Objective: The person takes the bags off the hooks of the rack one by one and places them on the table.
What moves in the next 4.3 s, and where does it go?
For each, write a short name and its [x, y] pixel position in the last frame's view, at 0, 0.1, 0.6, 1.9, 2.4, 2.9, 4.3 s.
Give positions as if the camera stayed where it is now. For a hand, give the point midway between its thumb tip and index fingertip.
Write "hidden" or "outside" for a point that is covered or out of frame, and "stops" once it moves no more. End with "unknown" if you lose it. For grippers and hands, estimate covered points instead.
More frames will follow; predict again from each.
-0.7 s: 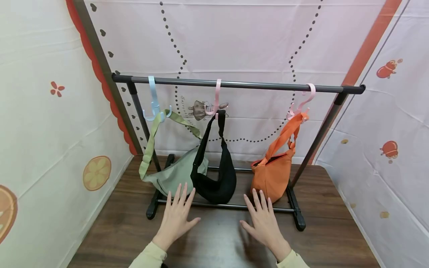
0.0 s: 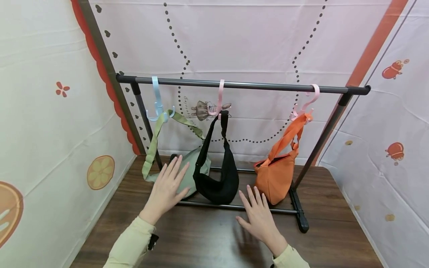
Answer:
light green shoulder bag: [187, 175] [187, 175] [187, 175] [187, 175] [187, 175] [187, 175] [166, 172]
left hand: [186, 176] [184, 172] [171, 138] [154, 83] stops

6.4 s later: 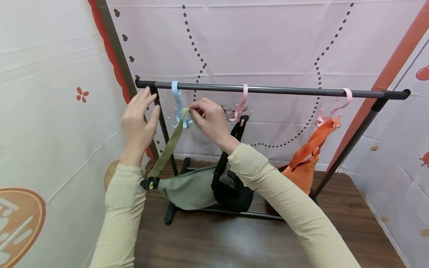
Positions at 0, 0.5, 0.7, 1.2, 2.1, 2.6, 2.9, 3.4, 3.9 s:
light green shoulder bag: [190, 190] [189, 191] [187, 193] [182, 198] [156, 218] [157, 219] [154, 216] [154, 214] [164, 213]
left hand: [153, 104] [146, 186] [154, 199] [150, 207] [109, 222] [106, 224] [105, 222] [99, 218] [110, 215]
right hand: [187, 109] [186, 106] [181, 106] [174, 112] [184, 145] [183, 161] [185, 165] [221, 181] [214, 203]

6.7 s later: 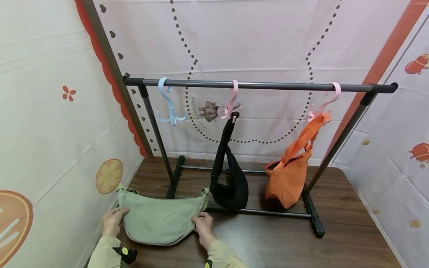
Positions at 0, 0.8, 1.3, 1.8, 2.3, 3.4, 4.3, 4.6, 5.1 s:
light green shoulder bag: [160, 220] [163, 219] [163, 219] [164, 219] [176, 220] stops
left hand: [122, 208] [125, 211] [125, 213] [121, 215] [128, 197] [189, 179] [221, 130] [219, 110] [231, 92]
right hand: [189, 218] [191, 220] [191, 219] [190, 225] [197, 225] [241, 222] [240, 226] [243, 227] [245, 231]

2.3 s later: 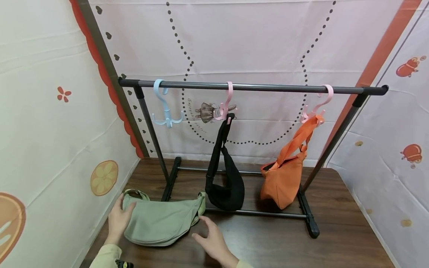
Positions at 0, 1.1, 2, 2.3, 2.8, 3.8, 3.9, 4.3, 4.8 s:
left hand: [123, 198] [185, 180] [216, 131] [214, 111] [226, 94] [228, 89] stops
right hand: [192, 226] [236, 223] [236, 227] [239, 227] [240, 231] [234, 231] [233, 228] [228, 203] [232, 163]

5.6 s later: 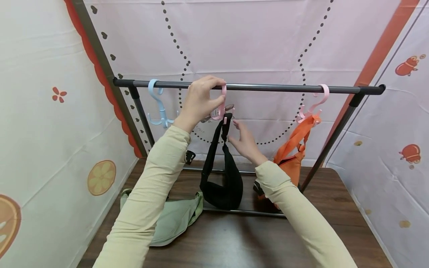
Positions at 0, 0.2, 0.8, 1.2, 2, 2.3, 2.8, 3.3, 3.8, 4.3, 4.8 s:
black shoulder bag: [225, 193] [225, 193] [224, 193] [226, 193] [230, 192] [229, 186] [228, 192] [230, 198] [228, 202] [229, 204] [231, 208]
left hand: [222, 88] [223, 88] [223, 88] [223, 89] [223, 87] [224, 87] [224, 85] [213, 100] [204, 164] [200, 191] [201, 199]
right hand: [228, 128] [227, 122] [226, 119] [234, 111] [236, 97] [235, 97] [236, 98] [239, 97] [237, 99] stops

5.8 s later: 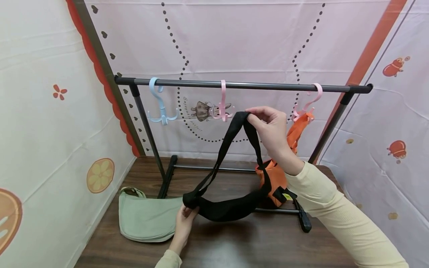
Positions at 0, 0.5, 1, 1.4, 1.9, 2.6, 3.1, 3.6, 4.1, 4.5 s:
black shoulder bag: [226, 210] [222, 214] [217, 209] [214, 207] [211, 204] [217, 211] [222, 217] [219, 224] stops
left hand: [195, 206] [187, 208] [183, 205] [182, 204] [177, 203] [182, 206] [185, 209] [183, 212] [186, 212] [187, 210]
right hand: [245, 112] [244, 134] [242, 151] [246, 156] [253, 171] [249, 207] [250, 215] [246, 220] [246, 219] [245, 216]

